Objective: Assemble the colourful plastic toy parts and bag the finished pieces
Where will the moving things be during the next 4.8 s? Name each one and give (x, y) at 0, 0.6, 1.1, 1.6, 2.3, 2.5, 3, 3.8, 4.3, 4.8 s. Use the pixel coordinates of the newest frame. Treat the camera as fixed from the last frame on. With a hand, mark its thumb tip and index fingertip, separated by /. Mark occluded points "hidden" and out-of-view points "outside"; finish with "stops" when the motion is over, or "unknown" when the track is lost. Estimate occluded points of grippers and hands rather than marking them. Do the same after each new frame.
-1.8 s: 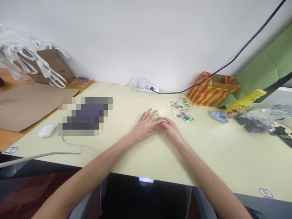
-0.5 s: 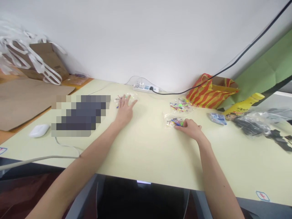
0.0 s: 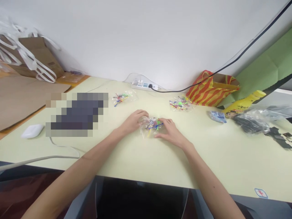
clear plastic parts bag: (151, 126) (152, 127) (153, 126) (152, 126) (138, 117) (132, 112) (139, 115) (140, 120) (140, 120) hidden
left hand: (148, 121)/(150, 118) (149, 117)/(148, 119) (147, 112)/(147, 110) (145, 116)/(144, 109) (130, 104)/(129, 99) (124, 104)/(123, 99) (131, 113)/(136, 107) (143, 124)/(145, 113) (139, 124)/(142, 113) (146, 120)/(149, 117)
right hand: (154, 137)/(157, 122) (159, 138)/(152, 124) (160, 123)/(164, 116) (163, 119)/(168, 114) (167, 117)/(165, 115) (157, 129)/(158, 117) (157, 132)/(157, 130) (160, 134)/(159, 134) (161, 129)/(161, 126) (161, 129)/(162, 129)

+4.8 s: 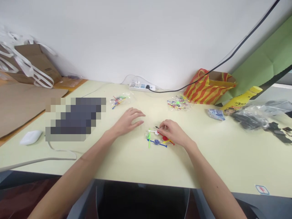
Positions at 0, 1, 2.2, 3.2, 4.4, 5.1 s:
green plastic stick: (149, 140) (146, 129) (154, 129) (153, 128) (152, 131) (149, 131)
green round plastic cap: (148, 137) (147, 127) (153, 127) (153, 128) (153, 130) (151, 130)
blue plastic stick: (157, 143) (166, 132) hidden hidden hidden hidden
red plastic stick with hub: (165, 138) (170, 131) hidden hidden hidden hidden
white plastic stick with hub: (155, 132) (163, 128) hidden hidden hidden hidden
left hand: (144, 121)/(146, 118) (148, 130)/(149, 128) (152, 131)/(155, 126) (153, 131)/(155, 126) (154, 133)/(156, 128) (155, 134)/(156, 128)
right hand: (158, 130)/(160, 130) (164, 133)/(166, 133) (154, 129)/(155, 127) (156, 126)/(156, 127) (158, 129)/(159, 129) (157, 129)/(157, 129)

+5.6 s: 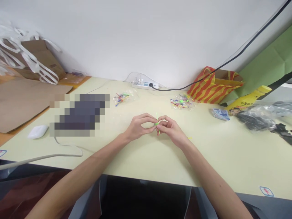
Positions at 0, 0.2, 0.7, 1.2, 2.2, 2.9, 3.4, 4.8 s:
green plastic stick: (158, 127) (159, 126) (157, 128) (159, 130) (158, 130) (158, 129) (157, 133) (161, 127)
green round plastic cap: (156, 124) (157, 124) (155, 125) (157, 129) (156, 127) (157, 126) (155, 130) (153, 123)
left hand: (156, 127)/(159, 124) (156, 127)/(159, 124) (154, 127)/(158, 125) (155, 131)/(157, 130) (157, 129)/(159, 126) (157, 129)/(159, 126) (155, 134)/(158, 130) (153, 127)/(154, 123)
right hand: (158, 126)/(158, 123) (158, 126)/(158, 123) (156, 128)/(158, 124) (158, 133)/(158, 126) (158, 127)/(159, 125) (158, 124)/(159, 126) (156, 127)/(158, 131) (161, 123)/(162, 121)

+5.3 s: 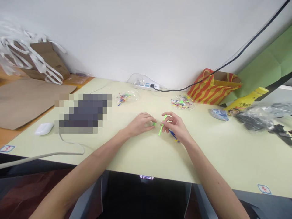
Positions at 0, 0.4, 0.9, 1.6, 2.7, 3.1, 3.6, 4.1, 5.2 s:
green plastic stick: (162, 126) (160, 127) (155, 129) (155, 130) stops
blue plastic stick: (174, 136) (174, 136) (174, 136) (174, 136) (174, 136) (174, 133) (175, 133) (168, 125) (160, 126)
blue round plastic cap: hidden hidden hidden hidden (173, 133) (173, 132) (174, 131) (168, 124) (158, 124)
left hand: (155, 127)/(157, 125) (154, 128)/(155, 126) (154, 128)/(156, 126) (154, 129)/(157, 127) (154, 128)/(155, 127) (155, 129)/(158, 126) (155, 130)/(156, 129) (158, 127)/(162, 120) (159, 127)/(159, 124)
right hand: (163, 122)/(163, 117) (161, 123)/(161, 119) (161, 124)/(160, 126) (162, 125)/(160, 128) (171, 129)/(174, 128) (171, 134)/(173, 132) (172, 133)/(175, 132) (169, 126)/(169, 125) (164, 120)/(164, 122)

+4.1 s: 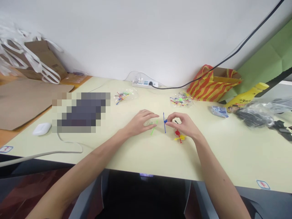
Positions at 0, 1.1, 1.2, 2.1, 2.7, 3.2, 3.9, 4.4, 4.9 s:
blue plastic stick: (164, 123) (158, 125) (158, 122) (159, 125) (159, 125) (158, 126) (158, 122) (157, 125) (156, 126)
blue round plastic cap: (166, 122) (156, 122) (156, 121) (158, 124) (159, 124) (158, 123) (157, 122) (156, 125) (155, 127)
left hand: (156, 125)/(160, 118) (157, 126)/(157, 122) (156, 125)/(156, 121) (157, 127)/(161, 124) (156, 127)/(161, 123) (156, 127)/(160, 122) (156, 125)/(159, 122) (155, 128)/(158, 125) (154, 131)/(157, 129)
right hand: (166, 124)/(167, 123) (162, 118)/(162, 120) (161, 118)/(161, 119) (159, 123)/(161, 124) (160, 121)/(161, 121) (160, 121)/(161, 121) (158, 125)/(159, 120) (159, 130)/(159, 124) (158, 133)/(157, 127)

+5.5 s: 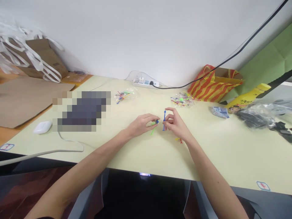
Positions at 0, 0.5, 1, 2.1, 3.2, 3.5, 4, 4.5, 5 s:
blue plastic stick: (164, 120) (168, 121) (168, 129) (163, 131) stops
blue round plastic cap: (157, 122) (165, 118) (163, 125) (161, 127) hidden hidden hidden (159, 128) (159, 128)
red plastic stick with hub: (181, 141) (181, 141) (181, 141) (181, 141) (181, 133) (188, 131) (182, 128) (171, 125) (170, 124)
left hand: (156, 125)/(160, 121) (165, 121)/(167, 120) (164, 129)/(164, 126) (162, 133)/(164, 126) (164, 134)/(166, 131) (167, 131)/(168, 129) (168, 127)/(173, 123) stops
right hand: (165, 124)/(165, 112) (169, 123)/(167, 123) (168, 129)/(167, 130) (176, 119)/(173, 121) (176, 127)/(182, 134) (184, 125)/(189, 131) (178, 122)/(180, 129) (169, 118)/(172, 125) (170, 119)/(172, 123)

